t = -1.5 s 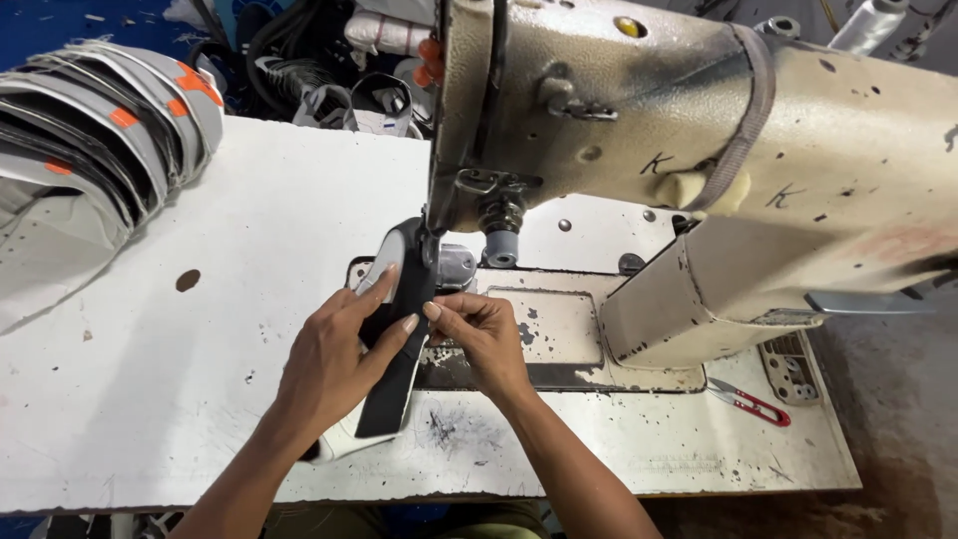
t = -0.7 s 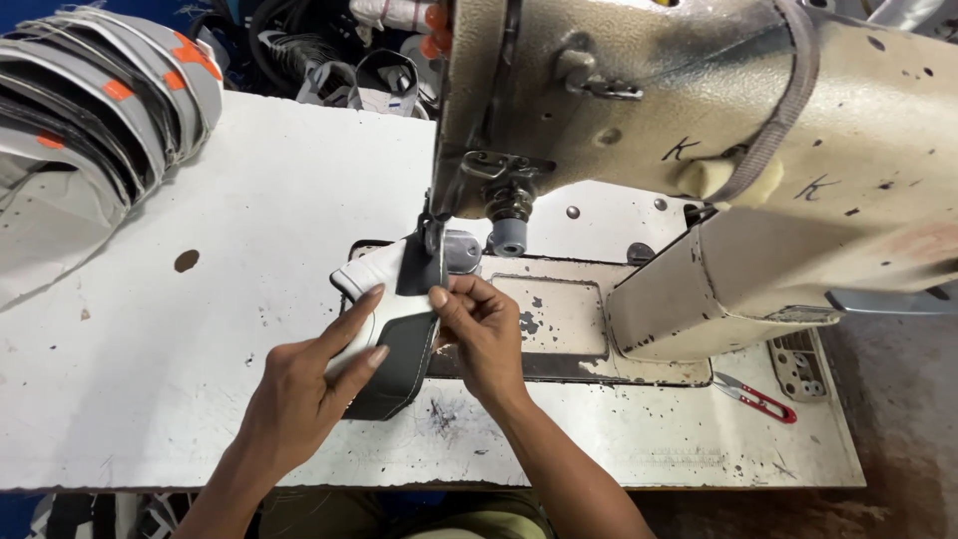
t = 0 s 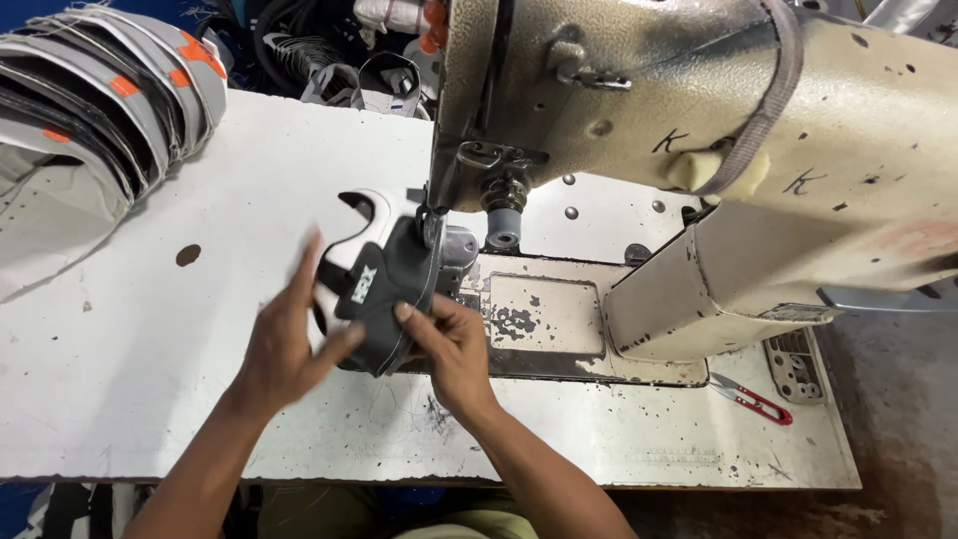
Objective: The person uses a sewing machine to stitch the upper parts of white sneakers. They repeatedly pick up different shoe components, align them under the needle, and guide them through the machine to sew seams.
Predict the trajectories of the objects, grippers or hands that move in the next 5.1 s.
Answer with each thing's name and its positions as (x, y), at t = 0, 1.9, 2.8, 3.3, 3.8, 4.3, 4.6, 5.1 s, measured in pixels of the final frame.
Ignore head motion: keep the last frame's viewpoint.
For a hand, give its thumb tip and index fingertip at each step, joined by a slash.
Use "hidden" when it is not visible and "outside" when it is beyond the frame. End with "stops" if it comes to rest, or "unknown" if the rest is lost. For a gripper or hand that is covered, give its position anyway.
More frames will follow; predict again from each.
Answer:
black and white sneaker upper: (382, 284) (392, 279) (469, 241) (507, 331) hidden hidden hidden hidden
white and grey sneaker upper with blue stripe and orange heel: (48, 217) (73, 275) (368, 305) (360, 297) (374, 291) (368, 253) (360, 236) (336, 319)
left hand: (357, 312)/(315, 235) (4, 303)/outside (383, 309)/(374, 265) (377, 269)/(370, 237) (393, 263)/(386, 229) (390, 217)/(381, 195) (385, 213)/(368, 192) (377, 310)/(356, 255)
right hand: (401, 312)/(388, 313) (420, 305)/(435, 341) (425, 320)/(424, 341) (513, 380)/(515, 366) (387, 358)/(379, 345) (393, 299)/(392, 308) (407, 286)/(402, 297) (410, 285)/(406, 290)

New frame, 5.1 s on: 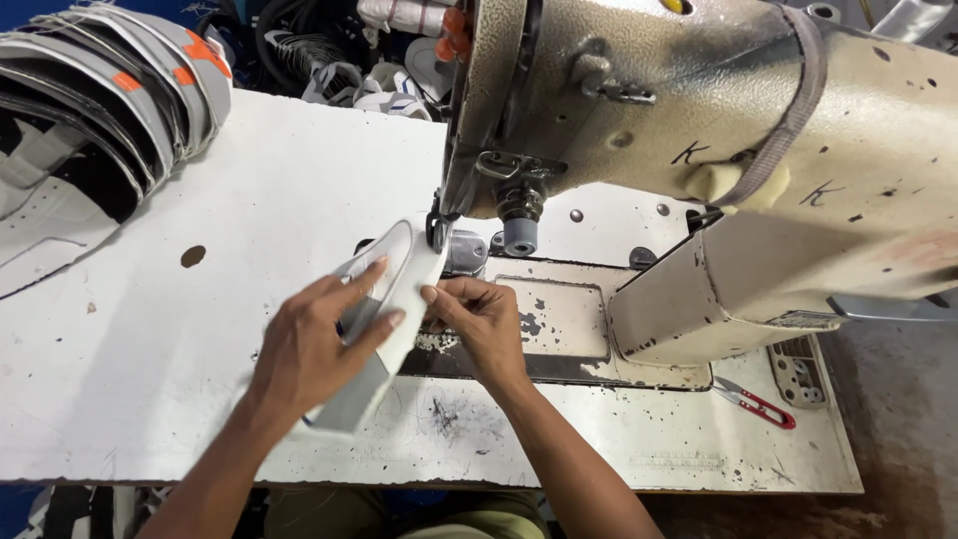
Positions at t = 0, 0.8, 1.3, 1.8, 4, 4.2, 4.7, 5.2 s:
white and grey sneaker upper with blue stripe and orange heel: (362, 326) (385, 319) (389, 319) (384, 292) (378, 257) (406, 254) (391, 236) (391, 236)
stack of nested sneaker uppers: (114, 117) (114, 117) (114, 117) (114, 117) (114, 117) (114, 117) (114, 117) (85, 147)
left hand: (396, 316)/(376, 260) (382, 390)/(319, 284) (393, 318)/(377, 265) (382, 355)/(331, 264) (397, 265)/(332, 205) (391, 254)/(329, 199) (118, 260)/(10, 236) (96, 246)/outside
right hand: (429, 292)/(425, 296) (425, 331)/(420, 316) (425, 358)/(419, 349) (431, 305)/(425, 314) outside (781, 496)/(795, 485) (129, 360)/(121, 289) (64, 57)/outside

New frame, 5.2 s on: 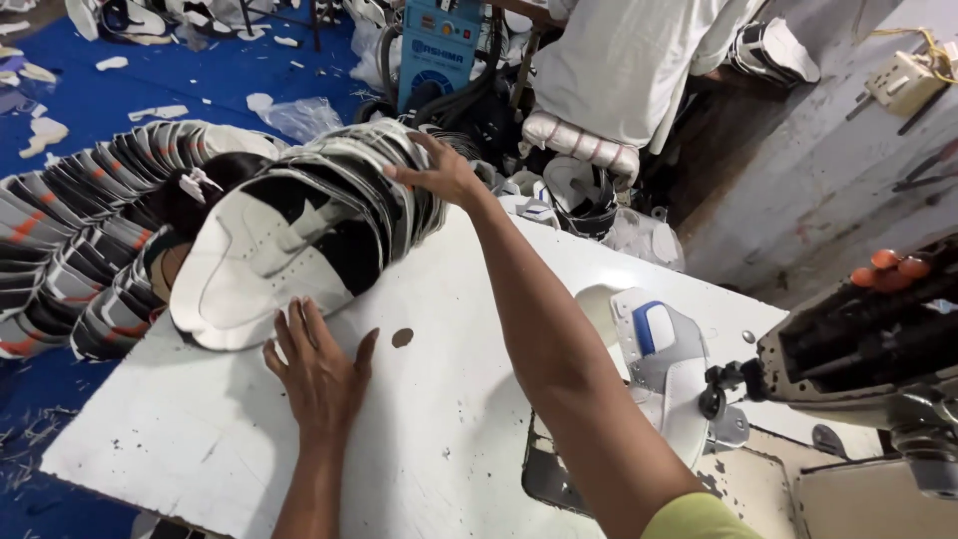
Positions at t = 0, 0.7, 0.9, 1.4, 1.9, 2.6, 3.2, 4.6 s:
black and white sneaker upper: (269, 262) (255, 420) (252, 422) (264, 412) (459, 459) (594, 439) (582, 401) (576, 391)
stack of nested sneaker uppers: (322, 222) (244, 325) (258, 326) (274, 323) stops
left hand: (373, 331)/(303, 301) (389, 341)/(316, 336) (424, 377)/(339, 347) outside outside (790, 513)/(752, 432) (784, 475)/(778, 431) outside/(711, 465)
right hand: (385, 170)/(412, 124) (365, 337)/(320, 265) (440, 473)/(430, 406) outside outside (809, 506)/(791, 502) (789, 506)/(784, 531) outside/(713, 534)

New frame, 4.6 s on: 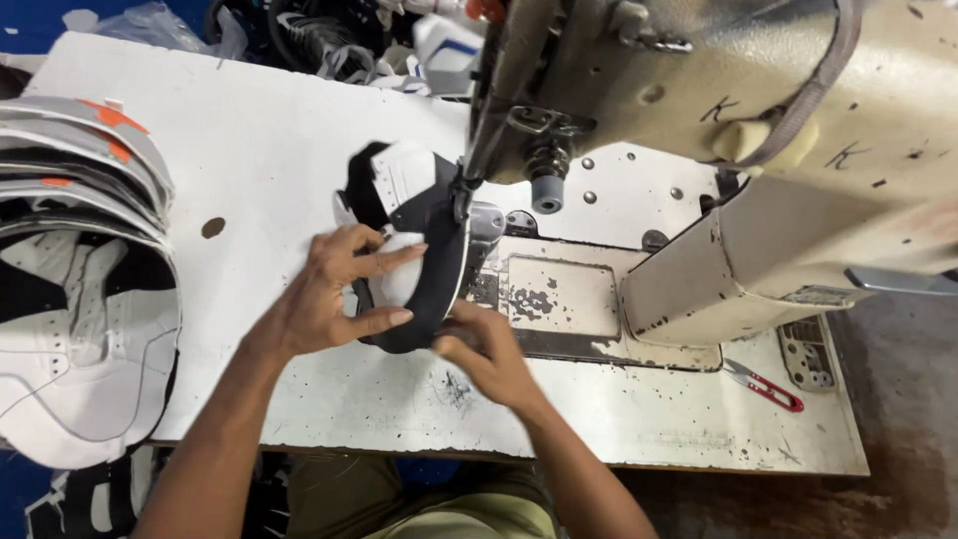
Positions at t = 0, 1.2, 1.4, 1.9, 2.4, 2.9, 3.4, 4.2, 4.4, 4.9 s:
black and white sneaker upper: (404, 247) (365, 260) (398, 300) (407, 262) (409, 283) (409, 256) (405, 240) (410, 292) (407, 268) (418, 237)
black and white sneaker upper: (82, 341) (82, 341) (82, 341) (82, 341) (82, 341) (82, 341) (82, 341) (95, 348) (90, 347) (150, 323)
left hand: (406, 326)/(417, 253) (407, 274)/(396, 210) (426, 296)/(415, 236) (436, 241)/(409, 186) (398, 297)/(397, 247) (396, 295)/(358, 204) (398, 256)/(349, 190) (101, 417)/(20, 438) (84, 417)/(51, 431) (116, 369)/(116, 354)
right hand: (433, 340)/(424, 309) (447, 250)/(443, 251) (459, 251)/(454, 253) (436, 334)/(429, 302) (455, 279)/(449, 279) (437, 288)/(425, 291) (442, 279)/(441, 295) (439, 273)/(432, 288) (437, 285)/(437, 304) (448, 261)/(450, 295)

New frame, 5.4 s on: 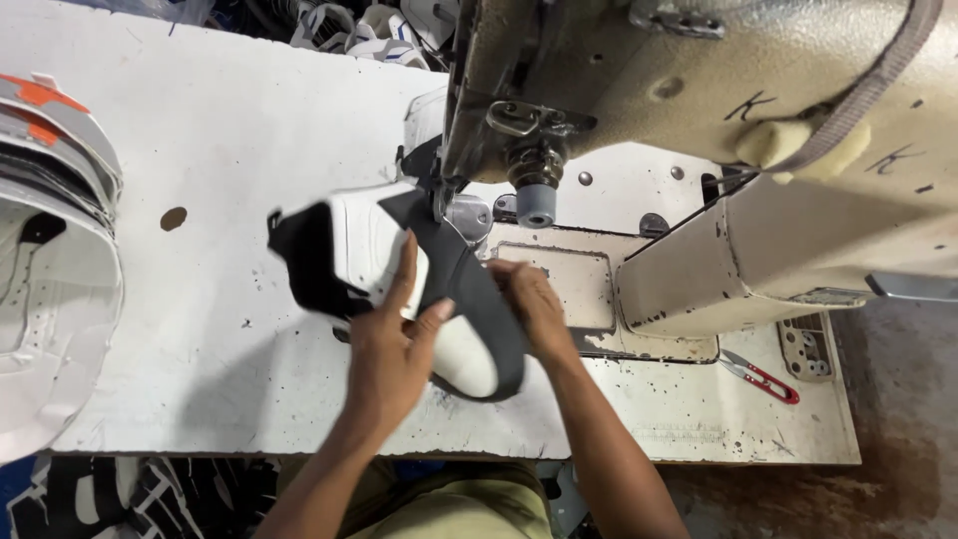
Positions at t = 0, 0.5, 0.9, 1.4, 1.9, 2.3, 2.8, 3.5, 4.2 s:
black and white sneaker upper: (424, 132) (520, 229) (582, 292) hidden hidden hidden hidden hidden hidden
black and white sneaker upper: (407, 287) (399, 250) (400, 251) (390, 228) (385, 201) (369, 251) (393, 276) (391, 271) (382, 238)
left hand: (448, 309)/(400, 239) (426, 261)/(411, 217) (415, 237)/(409, 204) (416, 200)/(413, 165) (417, 157)/(408, 149) (390, 228)/(373, 205) (416, 266)/(391, 206) (376, 293)/(366, 222) (380, 293)/(316, 207)
right hand: (505, 265)/(474, 276) (523, 205)/(530, 206) (568, 297)/(575, 284) (410, 303)/(413, 313) (430, 246)/(425, 262) (435, 253)/(430, 256) (439, 311)/(439, 322) (427, 286)/(427, 293) (429, 236)/(415, 256)

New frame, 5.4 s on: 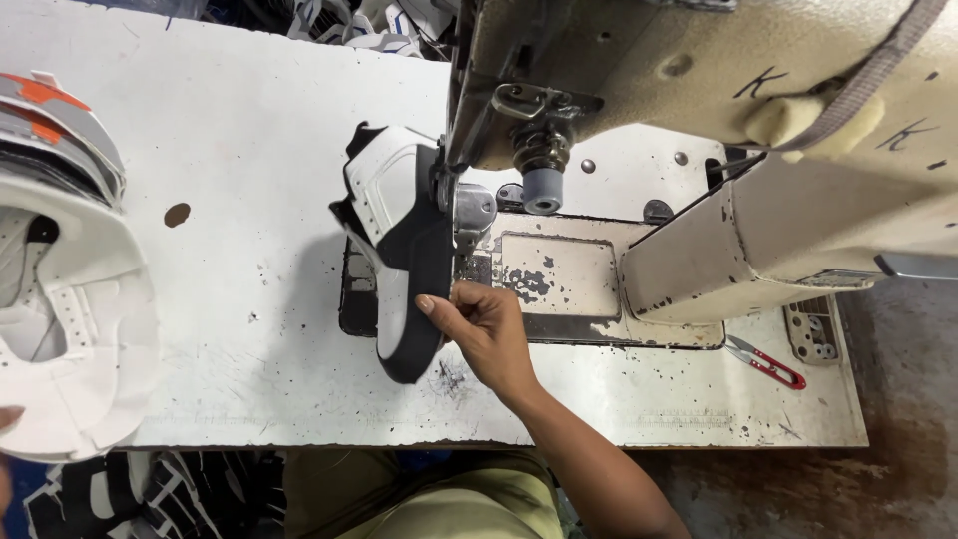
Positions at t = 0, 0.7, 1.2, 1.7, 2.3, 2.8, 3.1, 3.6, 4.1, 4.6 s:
black and white sneaker upper: (398, 252) (413, 126) (520, 179) (601, 219) hidden hidden hidden hidden hidden hidden
white and grey sneaker upper with blue stripe: (72, 317) (435, 287) (400, 251) (396, 242) (401, 210) (383, 202) (367, 220) (375, 294) (406, 276) (407, 263)
left hand: (29, 398)/(25, 364) (485, 311)/(427, 237) (425, 282)/(409, 228) (412, 245)/(404, 207) (417, 186)/(405, 159) (418, 242)/(393, 190) (430, 229)/(384, 191) (430, 264)/(386, 210) (428, 253)/(399, 205) (396, 317)/(329, 215)
right hand: (425, 301)/(432, 329) (483, 271)/(474, 274) (493, 254)/(489, 260) (590, 231)/(593, 252) (433, 276)/(428, 275) (447, 261)/(441, 242) (444, 253)/(435, 245) (458, 249)/(447, 245) (463, 246)/(451, 252) (455, 272)/(452, 250)

